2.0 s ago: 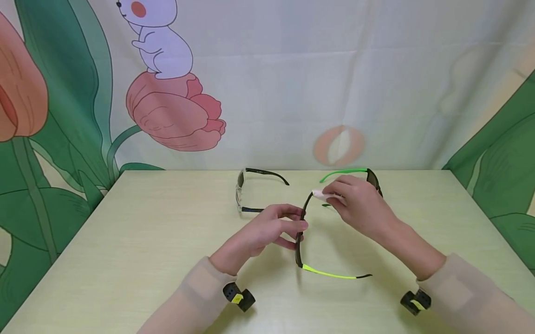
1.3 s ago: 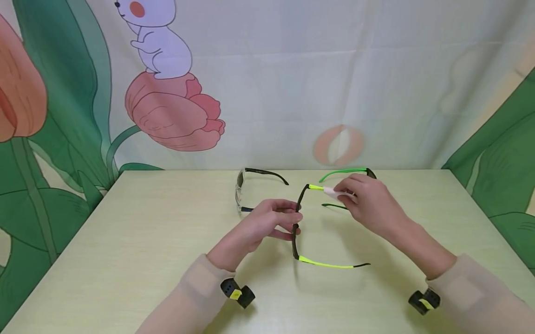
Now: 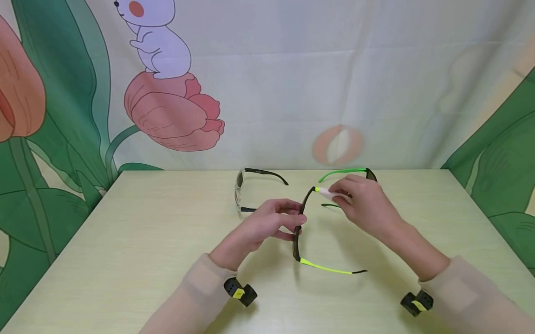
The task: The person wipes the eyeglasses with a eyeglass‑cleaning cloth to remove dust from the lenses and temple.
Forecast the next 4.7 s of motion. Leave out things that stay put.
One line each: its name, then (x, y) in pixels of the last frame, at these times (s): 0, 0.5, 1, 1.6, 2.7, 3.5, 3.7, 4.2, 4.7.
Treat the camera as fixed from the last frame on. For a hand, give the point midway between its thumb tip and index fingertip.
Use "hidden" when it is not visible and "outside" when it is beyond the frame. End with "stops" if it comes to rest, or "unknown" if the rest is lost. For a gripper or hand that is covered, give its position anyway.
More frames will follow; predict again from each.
black sunglasses with neon yellow temples: (299, 225) (298, 221) (290, 207) (287, 199) (290, 194) (294, 193) stops
black sunglasses with green temples: (373, 178) (373, 178) (373, 178) (373, 178) (374, 192) (386, 193) (391, 193) (397, 191) (392, 185)
small white cleaning cloth: (327, 193) (332, 190) (350, 191) (378, 176) (375, 187) (385, 190) (390, 189) (398, 188) (394, 183)
left hand: (295, 209) (294, 205) (285, 196) (282, 189) (283, 185) (285, 183) (285, 183) (284, 183) (290, 176)
right hand: (318, 194) (324, 193) (339, 193) (362, 178) (359, 185) (370, 190) (374, 189) (378, 188) (373, 179)

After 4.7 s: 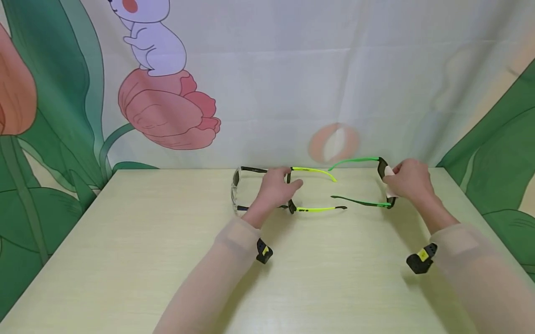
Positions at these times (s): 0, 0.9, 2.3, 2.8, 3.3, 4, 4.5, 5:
black sunglasses with green temples: (388, 183) (355, 176) (341, 174) (338, 174) (337, 183) (331, 191) (328, 192) (326, 200)
small white cleaning cloth: (390, 181) (354, 179) (337, 179) (346, 191) (340, 208) (316, 211) (311, 217) (322, 211)
left hand: (286, 175) (330, 204) (312, 202) (297, 205) (288, 212) (287, 215) (287, 218) (282, 220)
right hand: (370, 178) (340, 172) (324, 168) (331, 179) (328, 199) (303, 217) (304, 218) (311, 212)

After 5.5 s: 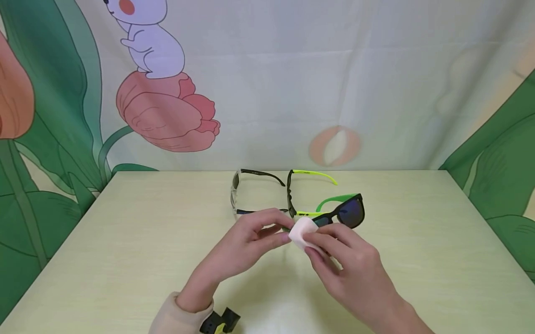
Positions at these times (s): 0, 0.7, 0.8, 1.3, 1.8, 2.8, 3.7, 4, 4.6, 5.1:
black sunglasses with green temples: (329, 218) (324, 217) (325, 219) (329, 217) (332, 219) (327, 218) (319, 209) (317, 203) (322, 205) (321, 202)
small white cleaning cloth: (303, 232) (317, 222) (315, 223) (310, 228) (307, 229) (317, 222) (352, 201) (354, 195) (336, 202) (347, 199)
left hand: (286, 229) (282, 228) (282, 227) (287, 227) (289, 228) (285, 212) (268, 205) (266, 199) (272, 200) (271, 200)
right hand: (296, 236) (307, 223) (306, 226) (301, 230) (298, 232) (307, 222) (342, 205) (344, 201) (324, 209) (335, 206)

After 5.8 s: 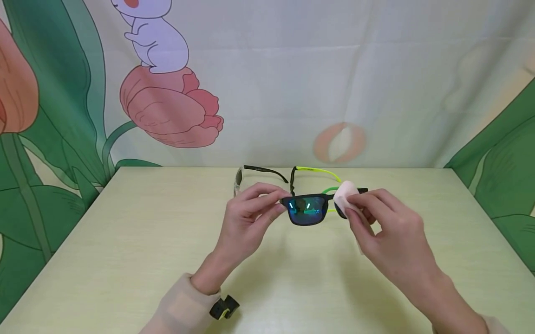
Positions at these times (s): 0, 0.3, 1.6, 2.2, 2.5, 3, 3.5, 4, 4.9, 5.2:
black sunglasses with green temples: (330, 201) (333, 202) (339, 217) (331, 226) (329, 224) (330, 222) (326, 221) (325, 216) (333, 214) (334, 213)
small white cleaning cloth: (345, 197) (344, 198) (335, 207) (333, 224) (332, 223) (332, 223) (324, 224) (322, 222) (306, 214) (307, 212)
left hand: (280, 199) (282, 201) (294, 218) (291, 227) (291, 223) (279, 202) (286, 212) (284, 206) (290, 210) (292, 211)
right hand: (333, 204) (332, 205) (327, 206) (320, 220) (321, 218) (322, 217) (319, 220) (314, 221) (300, 215) (302, 212)

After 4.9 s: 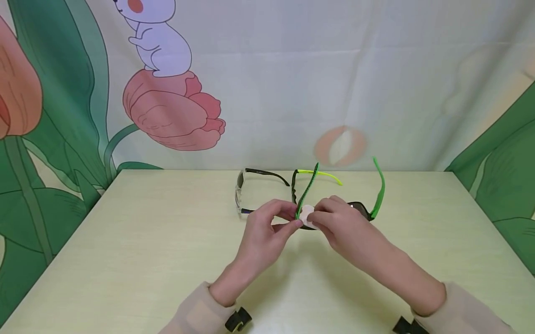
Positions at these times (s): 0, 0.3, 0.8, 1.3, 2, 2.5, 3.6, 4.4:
black sunglasses with green temples: (334, 216) (336, 215) (334, 213) (337, 216) (336, 213) (336, 216) (320, 211) (321, 211)
small white cleaning cloth: (308, 216) (308, 214) (307, 216) (311, 209) (311, 214) (315, 208) (334, 201) (334, 200)
right hand: (301, 218) (303, 214) (302, 217) (311, 213) (307, 216) (314, 210) (329, 202) (330, 202)

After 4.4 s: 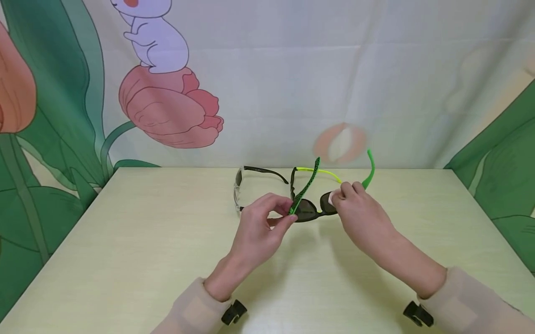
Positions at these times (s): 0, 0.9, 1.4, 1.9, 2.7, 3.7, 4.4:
black sunglasses with green temples: (320, 210) (317, 215) (312, 219) (308, 220) (296, 222) (288, 210) (286, 207)
small white cleaning cloth: (334, 199) (330, 206) (323, 213) (332, 222) (323, 233) (311, 241) (304, 242)
left hand: (286, 208) (284, 207) (278, 204) (274, 201) (269, 192) (268, 188) (281, 196)
right hand: (329, 200) (326, 208) (319, 208) (334, 213) (323, 219) (308, 226) (295, 235)

